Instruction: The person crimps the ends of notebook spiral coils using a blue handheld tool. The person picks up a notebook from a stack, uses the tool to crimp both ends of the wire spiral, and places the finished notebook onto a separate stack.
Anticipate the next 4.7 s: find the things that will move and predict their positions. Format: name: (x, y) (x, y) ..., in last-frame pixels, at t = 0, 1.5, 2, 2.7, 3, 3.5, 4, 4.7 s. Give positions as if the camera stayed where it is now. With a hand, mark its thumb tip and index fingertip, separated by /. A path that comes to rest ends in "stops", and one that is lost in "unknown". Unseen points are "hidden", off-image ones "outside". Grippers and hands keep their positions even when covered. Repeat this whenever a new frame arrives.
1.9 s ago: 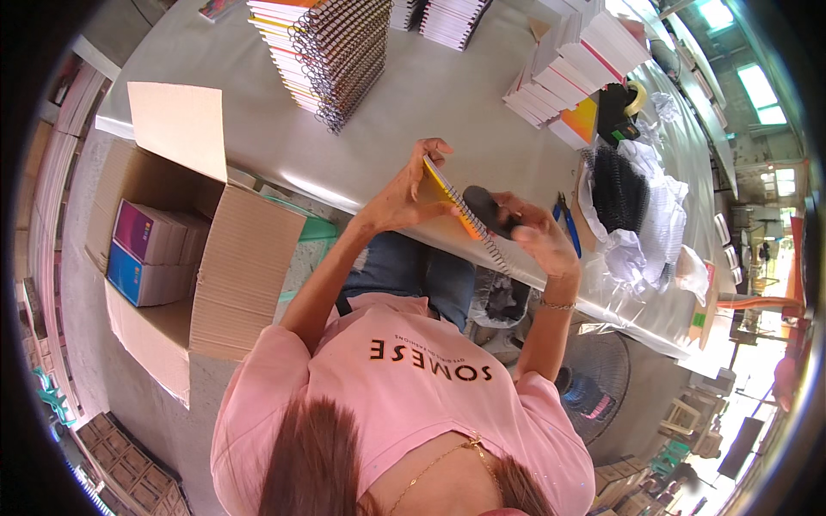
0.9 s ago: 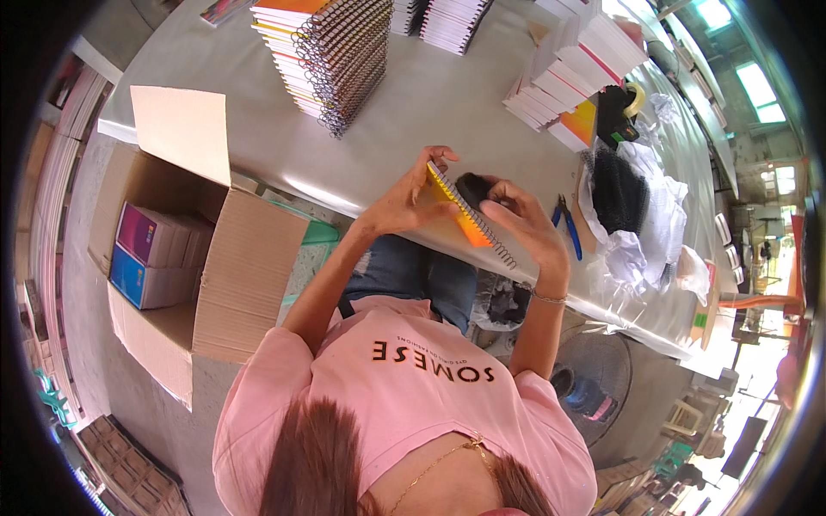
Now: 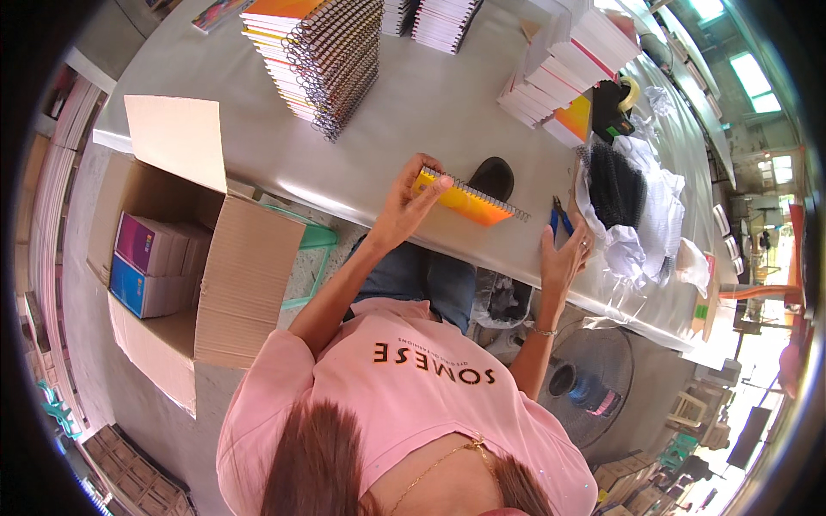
yellow-orange notebook: (465, 200) (454, 186) outside outside stops
yellow-orange notebook: (573, 116) (573, 116) (573, 116) (577, 109) (577, 117) (579, 120) (578, 119) (505, 248)
blue-handled pliers: (559, 221) (516, 236) (539, 209) (548, 209) stops
left hand: (449, 184)/(441, 175) (418, 178)/(425, 162) outside (231, 5)/(218, 8) (369, 100)/(364, 94) (508, 182)/(506, 182) (501, 197)/(502, 198) (497, 222)/(508, 208)
right hand: (545, 229)/(578, 217) (511, 237)/(508, 212) (539, 200)/(542, 191) (556, 132)/(563, 113) (571, 127)/(575, 121) (573, 131)/(578, 126) (589, 123)/(591, 118) (569, 217)/(569, 206)

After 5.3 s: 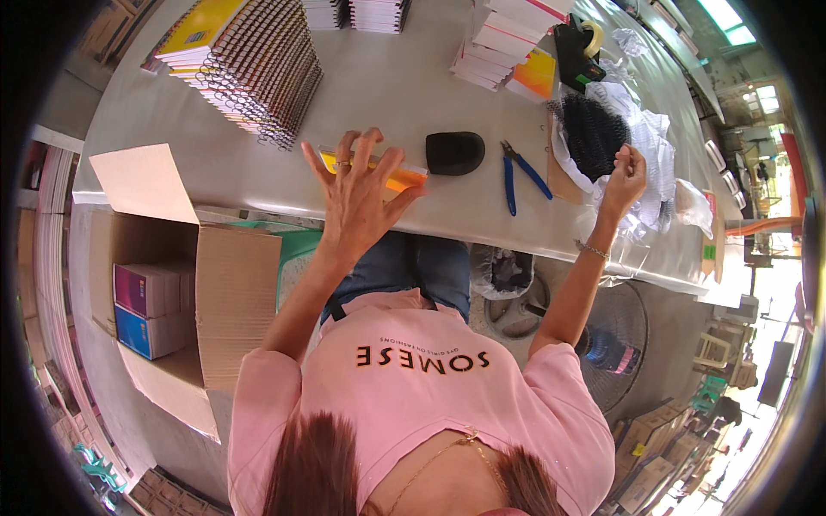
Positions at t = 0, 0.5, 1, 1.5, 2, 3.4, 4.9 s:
yellow-orange notebook: (374, 170) (373, 170) (370, 169) (370, 166) (377, 167) (382, 173) (409, 186)
curved black rubber pad: (454, 152) (454, 152) (454, 152) (454, 152) (454, 152) (453, 166) (449, 171)
black spiral coil: hidden (503, 204) (464, 181) (455, 177) (450, 171) (445, 202) (454, 207)
left hand: (418, 187)/(396, 159) (417, 179)/(398, 162) (415, 181)/(400, 165) (414, 185)/(400, 164) (410, 181)/(403, 153) (412, 190)/(380, 156) (426, 202)/(393, 135)
right hand: (623, 145)/(623, 145) (496, 173)/(494, 159) (435, 178)/(441, 163) (433, 179)/(440, 165) (436, 169)/(439, 163) (462, 186)/(477, 181) (464, 200)/(477, 192)

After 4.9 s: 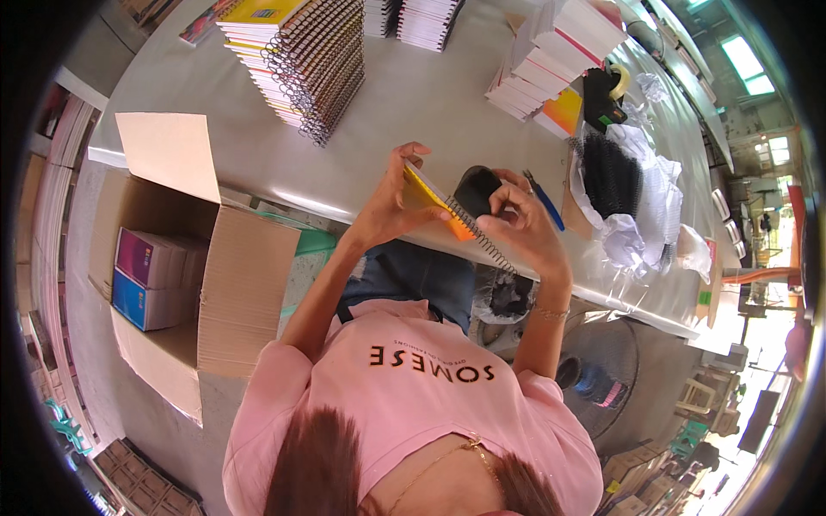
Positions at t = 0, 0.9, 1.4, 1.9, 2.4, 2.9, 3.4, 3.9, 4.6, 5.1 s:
yellow-orange notebook: (438, 201) (440, 205) (438, 207) (443, 212) (444, 211) (445, 215) (452, 204) (456, 201) (458, 195) (457, 189)
curved black rubber pad: (476, 192) (475, 205) (461, 207) (453, 197) (450, 186) (456, 186) (489, 162) (494, 167) stops
blue-handled pliers: (542, 199) (542, 199) (542, 199) (542, 199) (542, 199) (542, 199) (542, 199) (562, 210) (443, 225) (429, 224)
black spiral coil: (472, 227) (467, 223) (466, 228) (465, 228) (460, 217) (455, 218) (463, 200) (469, 195) (465, 183) (459, 175)
left hand: (446, 219)/(423, 151) (448, 216)/(423, 153) (443, 217)/(427, 160) (445, 222)/(435, 163) (443, 220)/(433, 161) (445, 222)/(435, 162) (445, 202)/(432, 162) (437, 187)/(431, 176) (430, 193)/(428, 178) (417, 195)/(424, 180)
right hand: (484, 222)/(497, 215) (489, 222)/(492, 212) (475, 220)/(484, 212) (474, 229)/(484, 215) (462, 206)/(469, 202) (466, 208)/(477, 203) (488, 179)/(517, 154) (547, 207)/(571, 194) (430, 246)/(449, 209) (421, 243)/(435, 212)

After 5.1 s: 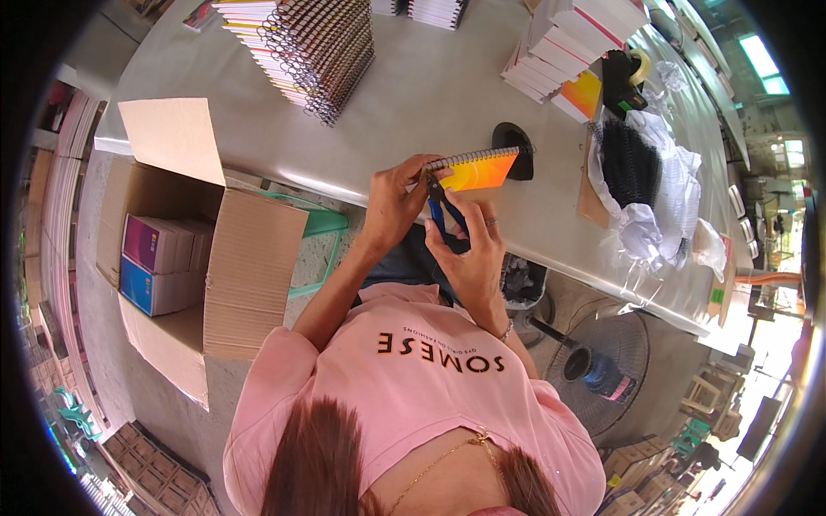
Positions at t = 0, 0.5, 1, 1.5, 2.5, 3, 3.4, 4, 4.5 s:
yellow-orange notebook: (472, 170) (437, 125) outside outside outside stops
yellow-orange notebook: (581, 94) (581, 94) (581, 94) (581, 94) (579, 88) (604, 92) (629, 127) (492, 233) (431, 158)
blue-handled pliers: (441, 206) (553, 188) (567, 191) stops
black spiral coil: (475, 156) (435, 102) outside outside outside stops
left hand: (430, 176)/(438, 160) (385, 134)/(387, 111) unknown
right hand: (433, 226)/(449, 193) (537, 190)/(545, 173) (553, 189)/(563, 177) (567, 134)/(576, 121) (571, 110)/(572, 92) (600, 97)/(602, 96) (640, 151)/(638, 154) (535, 219)/(531, 201) (628, 183)/(633, 182)

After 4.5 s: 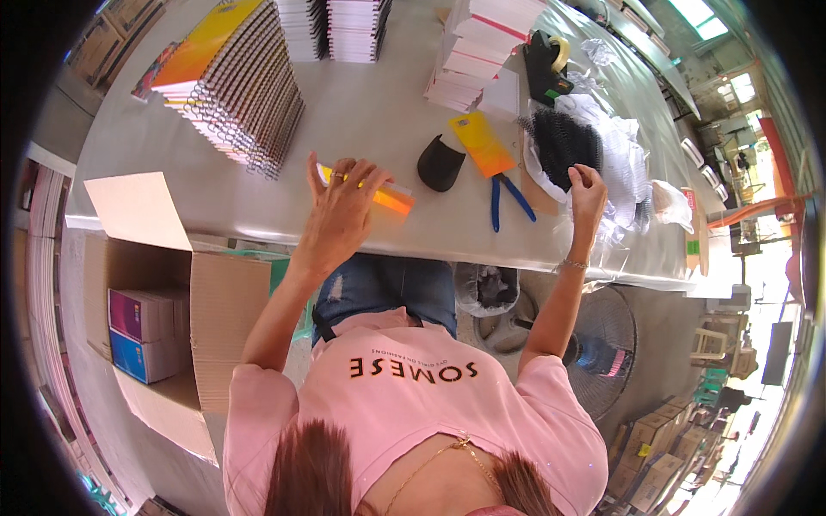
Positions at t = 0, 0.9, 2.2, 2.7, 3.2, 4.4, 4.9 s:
yellow-orange notebook: (366, 191) (363, 184) (359, 187) (364, 185) (371, 190) (363, 205) (378, 207)
curved black rubber pad: (440, 164) (440, 164) (440, 164) (440, 164) (437, 164) (417, 205) (435, 203)
black spiral coil: hidden (481, 215) (427, 189) (428, 186) (440, 209) (425, 238) (420, 226)
left hand: (371, 197)/(382, 185) (403, 193)/(386, 177) (401, 198)/(389, 178) (384, 181)/(359, 152) (396, 206)/(365, 171) (387, 222)/(359, 180) (392, 221)/(363, 178)
right hand: (571, 167)/(576, 166) (491, 174)/(487, 162) (416, 194)/(425, 187) (415, 186)/(421, 181) (443, 187)/(443, 169) (429, 223)/(423, 210) (432, 226)/(442, 214)

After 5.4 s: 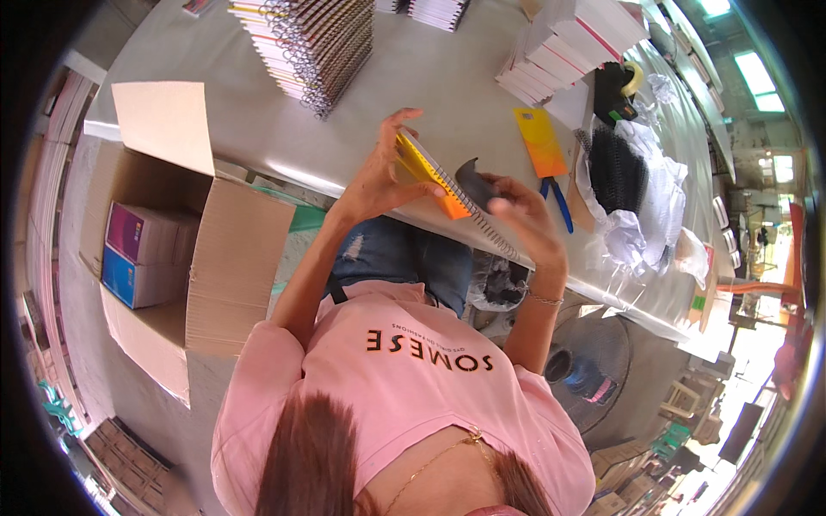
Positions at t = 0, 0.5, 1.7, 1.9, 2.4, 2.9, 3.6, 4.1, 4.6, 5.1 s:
yellow-orange notebook: (432, 174) (445, 181) (451, 202) (454, 205) (461, 193) (459, 173) (468, 170) (464, 171) (407, 22) outside
curved black rubber pad: (478, 186) (477, 181) (469, 205) (475, 192) (474, 153) stops
blue-handled pliers: (554, 197) (554, 197) (554, 197) (554, 197) (554, 197) (554, 197) (434, 195) (433, 220) (552, 201) (549, 201)
black spiral coil: (467, 206) (470, 204) (463, 210) (464, 207) (470, 190) (471, 166) (472, 159) (465, 150) outside outside
left hand: (443, 196)/(418, 112) (450, 204)/(437, 125) (438, 191)/(441, 169) (437, 191)/(440, 168) (439, 184)/(438, 164) (444, 172)/(439, 151) (430, 164)/(432, 152) (415, 166)/(420, 147) (314, 24)/(298, 4) outside
right hand: (477, 205)/(488, 197) (488, 195)/(486, 192) (516, 219)/(504, 221) (494, 199)/(494, 205) (503, 163)/(512, 156) (544, 211)/(576, 201) (429, 227)/(454, 182) (465, 209)/(421, 212) (543, 214)/(560, 196) (540, 213)/(557, 196)

